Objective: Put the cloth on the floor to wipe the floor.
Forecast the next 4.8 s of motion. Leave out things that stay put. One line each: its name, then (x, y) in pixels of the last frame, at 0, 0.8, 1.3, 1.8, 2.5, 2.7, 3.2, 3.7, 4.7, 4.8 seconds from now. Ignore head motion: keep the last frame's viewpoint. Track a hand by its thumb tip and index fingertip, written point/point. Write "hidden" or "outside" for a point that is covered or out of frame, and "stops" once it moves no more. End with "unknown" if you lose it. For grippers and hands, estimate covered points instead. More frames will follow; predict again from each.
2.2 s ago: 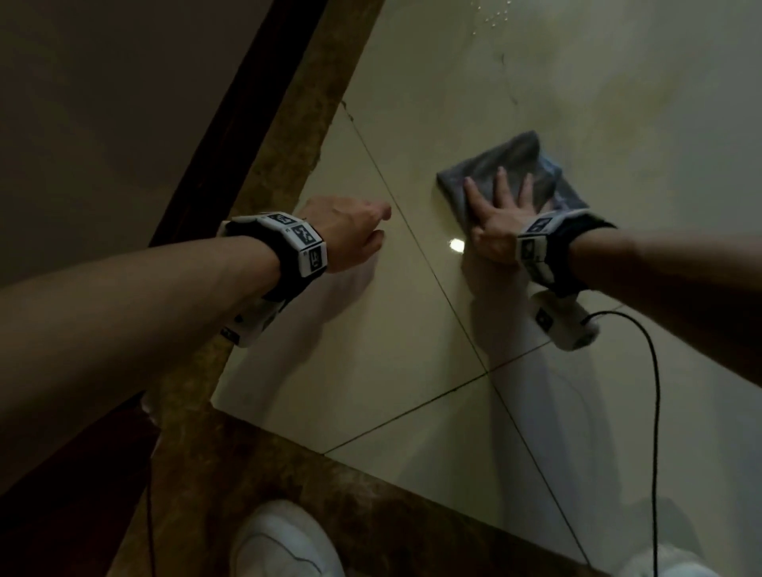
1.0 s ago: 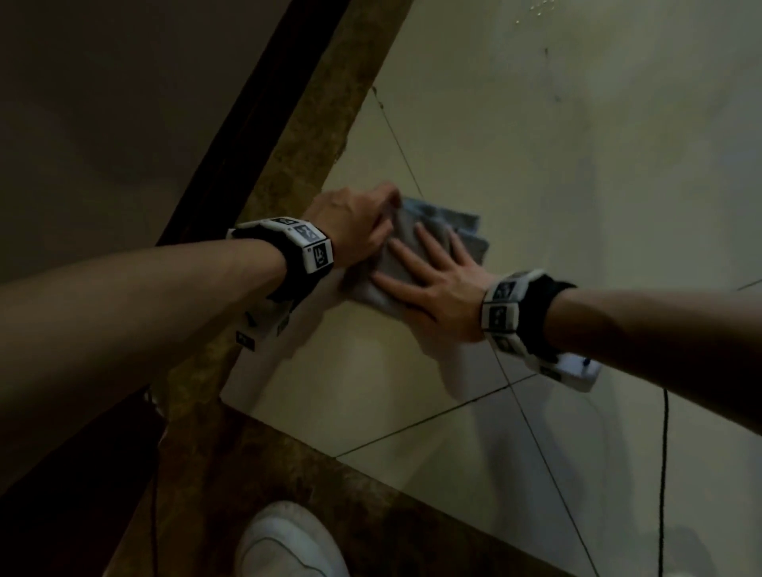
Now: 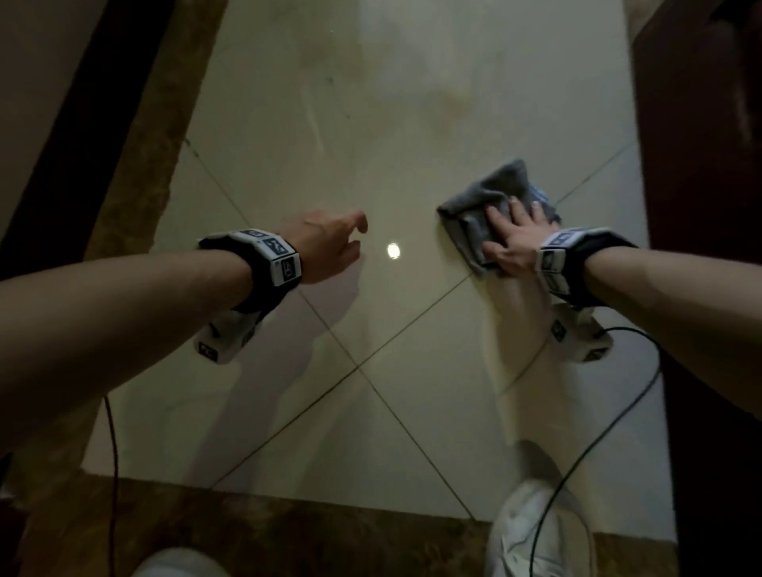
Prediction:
folded gray cloth: (495, 215) (488, 198) (400, 254) (365, 273) (226, 240) (214, 230) (229, 310) (345, 298) (375, 268) (374, 268)
left hand: (360, 239)/(363, 224) (380, 254)/(381, 250) (359, 246)/(350, 246) (297, 253)/(302, 242) (185, 224)/(176, 206) (169, 232)/(158, 208) (214, 208)/(208, 199) (347, 219)/(346, 204) (396, 153)/(396, 135) (410, 161)/(411, 143)
right hand: (482, 245)/(488, 206) (449, 215)/(467, 178) (372, 306)/(356, 265) (367, 299)/(337, 272) (212, 267)/(188, 240) (197, 255)/(173, 229) (229, 348)/(201, 321) (352, 324)/(320, 292) (390, 300)/(353, 263) (381, 296)/(346, 263)

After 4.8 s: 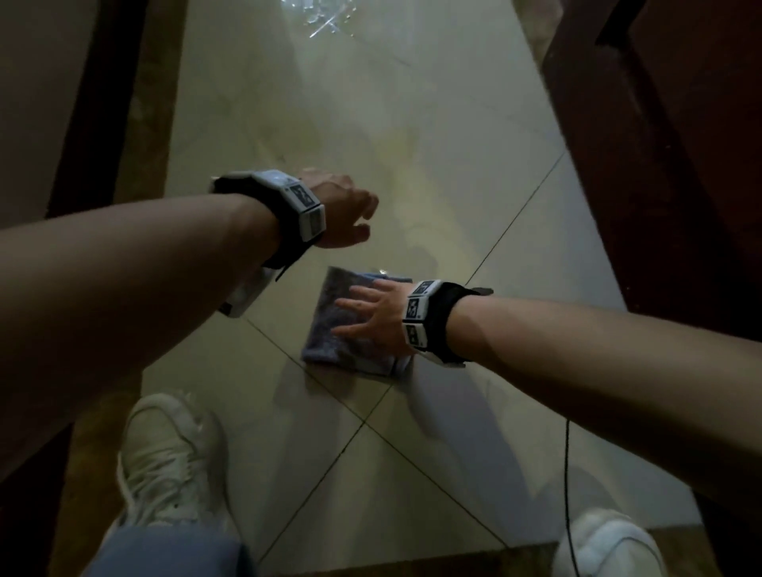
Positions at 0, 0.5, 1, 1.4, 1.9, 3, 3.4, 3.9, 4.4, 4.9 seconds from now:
folded gray cloth: (360, 324) (363, 283) (386, 239) (389, 239) (419, 221) (345, 242) (423, 198) (351, 222) (383, 202) (393, 188)
left hand: (369, 224)/(367, 206) (336, 207)/(337, 196) (342, 183)/(340, 183) (367, 179)/(366, 180) (344, 164)/(342, 167) (306, 165)/(304, 167) (290, 169)/(288, 172) (299, 174)/(296, 173) (291, 173)/(290, 174) (295, 178)/(295, 179)
right hand: (372, 350)/(333, 325) (363, 304)/(335, 274) (387, 261)/(370, 229) (389, 261)/(372, 227) (406, 232)/(398, 194) (321, 271)/(307, 258) (405, 212)/(400, 183) (339, 250)/(315, 228) (378, 228)/(361, 194) (353, 219)/(362, 183)

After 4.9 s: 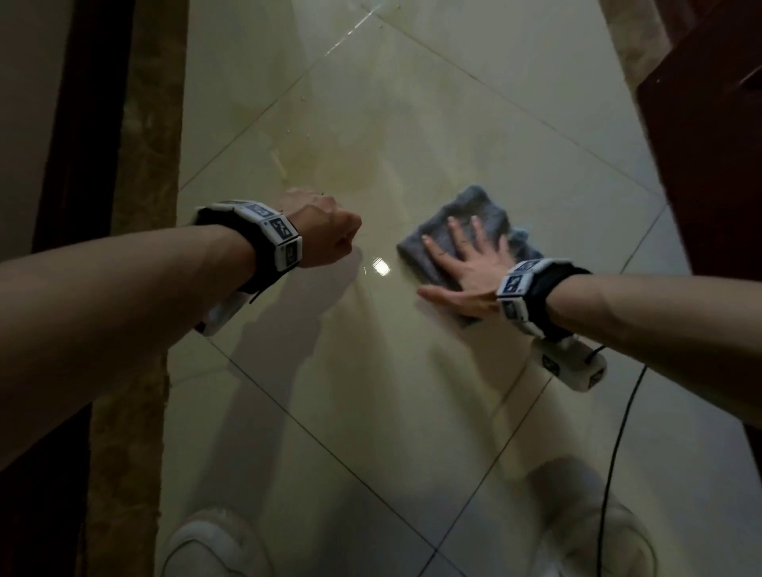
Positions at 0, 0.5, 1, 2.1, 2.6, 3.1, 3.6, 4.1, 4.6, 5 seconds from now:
folded gray cloth: (468, 251) (413, 294) (413, 295) (412, 269) (463, 224) (341, 290) (346, 291) (329, 270) (285, 236) (311, 254)
left hand: (348, 233)/(344, 232) (338, 235)/(336, 232) (336, 234)/(334, 233) (348, 234)/(347, 229) (318, 241)/(310, 231) (277, 244)/(268, 234) (361, 311)/(370, 281) (334, 281)/(350, 248) (317, 239)/(298, 203) (325, 276)/(333, 235)
right hand: (419, 289)/(425, 237) (385, 338)/(357, 305) (402, 335)/(374, 292) (402, 308)/(376, 256) (434, 246)/(448, 198) (318, 324)/(294, 291) (398, 275)/(393, 248) (352, 237)/(350, 212) (339, 245)/(333, 208) (366, 237)/(367, 203)

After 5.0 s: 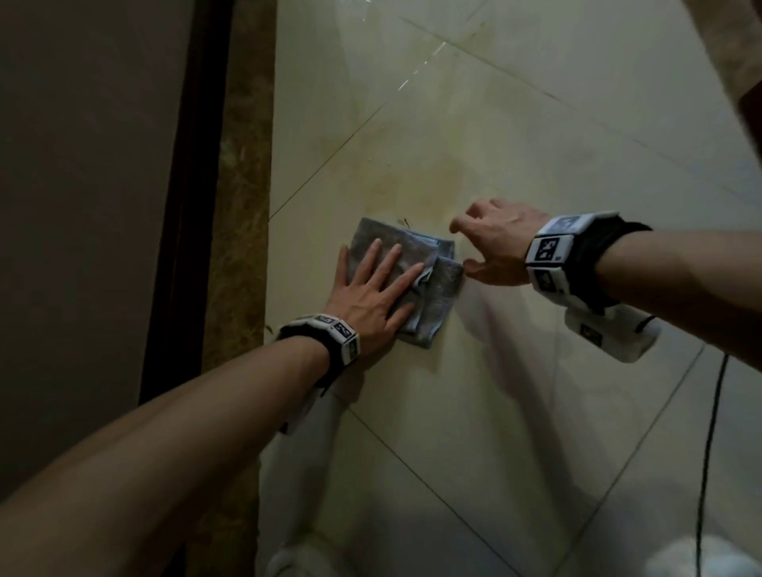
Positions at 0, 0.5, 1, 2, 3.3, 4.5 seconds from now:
folded gray cloth: (399, 280) (365, 261) (329, 238) (339, 230) (364, 232) (418, 224)
left hand: (413, 302)/(419, 261) (385, 276)/(381, 236) (365, 245)/(336, 212) (371, 237)/(351, 203) (389, 248)/(376, 208) (453, 251)/(451, 212)
right hand: (459, 264)/(456, 230) (422, 256)/(417, 230) (445, 259)/(430, 227) (455, 242)/(441, 202) (485, 236)/(463, 209) (479, 236)/(472, 216)

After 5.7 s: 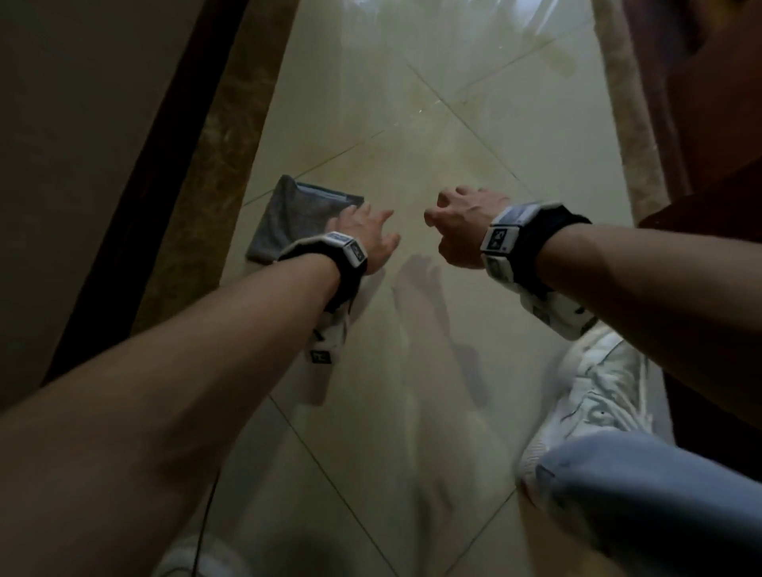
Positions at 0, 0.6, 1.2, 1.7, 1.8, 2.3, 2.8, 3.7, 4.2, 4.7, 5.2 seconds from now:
folded gray cloth: (305, 226) (305, 226) (305, 226) (305, 226) (305, 226) (310, 232) (307, 232) (379, 230) (449, 246) (497, 258) (515, 257)
left hand: (399, 235)/(390, 208) (330, 209)/(322, 182) (358, 197)/(348, 171) (359, 196)/(351, 168) (356, 194)/(344, 165) (346, 227)/(326, 194) (330, 228)/(316, 198) (412, 248)/(396, 207) (450, 261)/(462, 244) (493, 280)/(506, 260) (531, 281)/(545, 261)
right hand: (440, 236)/(432, 221) (396, 154)/(391, 146) (451, 129)/(441, 134) (441, 153)/(434, 155) (441, 156)/(434, 158) (459, 168)/(456, 167) (457, 173)/(455, 172) (456, 169)/(453, 169) (460, 168)/(460, 167) (471, 166)/(471, 167) (479, 169)/(480, 169)

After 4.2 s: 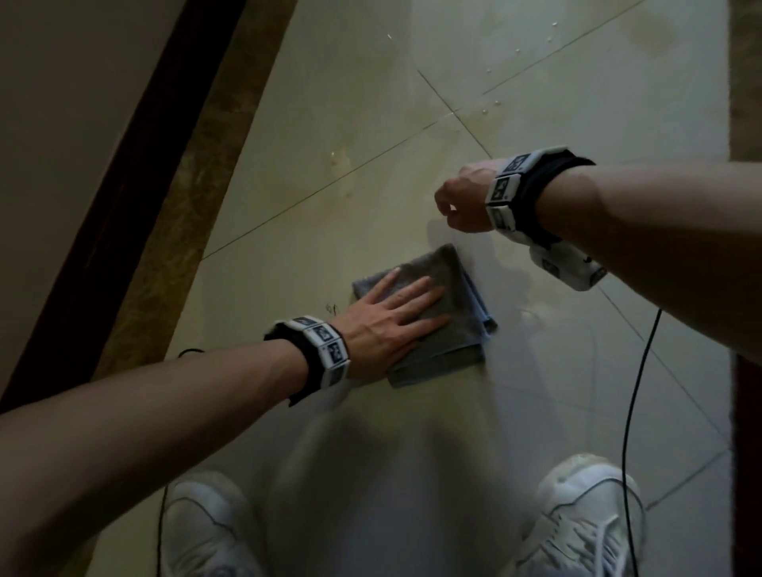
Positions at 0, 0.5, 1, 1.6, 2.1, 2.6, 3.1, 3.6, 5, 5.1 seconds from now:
folded gray cloth: (426, 314) (492, 333) (515, 335) (486, 292) (504, 306) (525, 319) (386, 210) (462, 241) (275, 227) (256, 233)
left hand: (419, 341)/(442, 315) (475, 368)/(503, 338) (525, 379)/(557, 345) (477, 299)/(503, 260) (500, 340)/(523, 298) (512, 366)/(555, 327) (387, 241)/(396, 199) (472, 278)/(490, 236) (294, 256)/(287, 213) (275, 262)/(265, 219)
right hand: (450, 214)/(455, 210) (467, 211)/(471, 209) (480, 213)/(484, 210) (515, 201)/(513, 193) (513, 197)/(508, 185) (509, 198)/(506, 188) (504, 185)/(500, 179) (490, 190)/(485, 179) (376, 211)/(368, 194) (371, 211)/(365, 195)

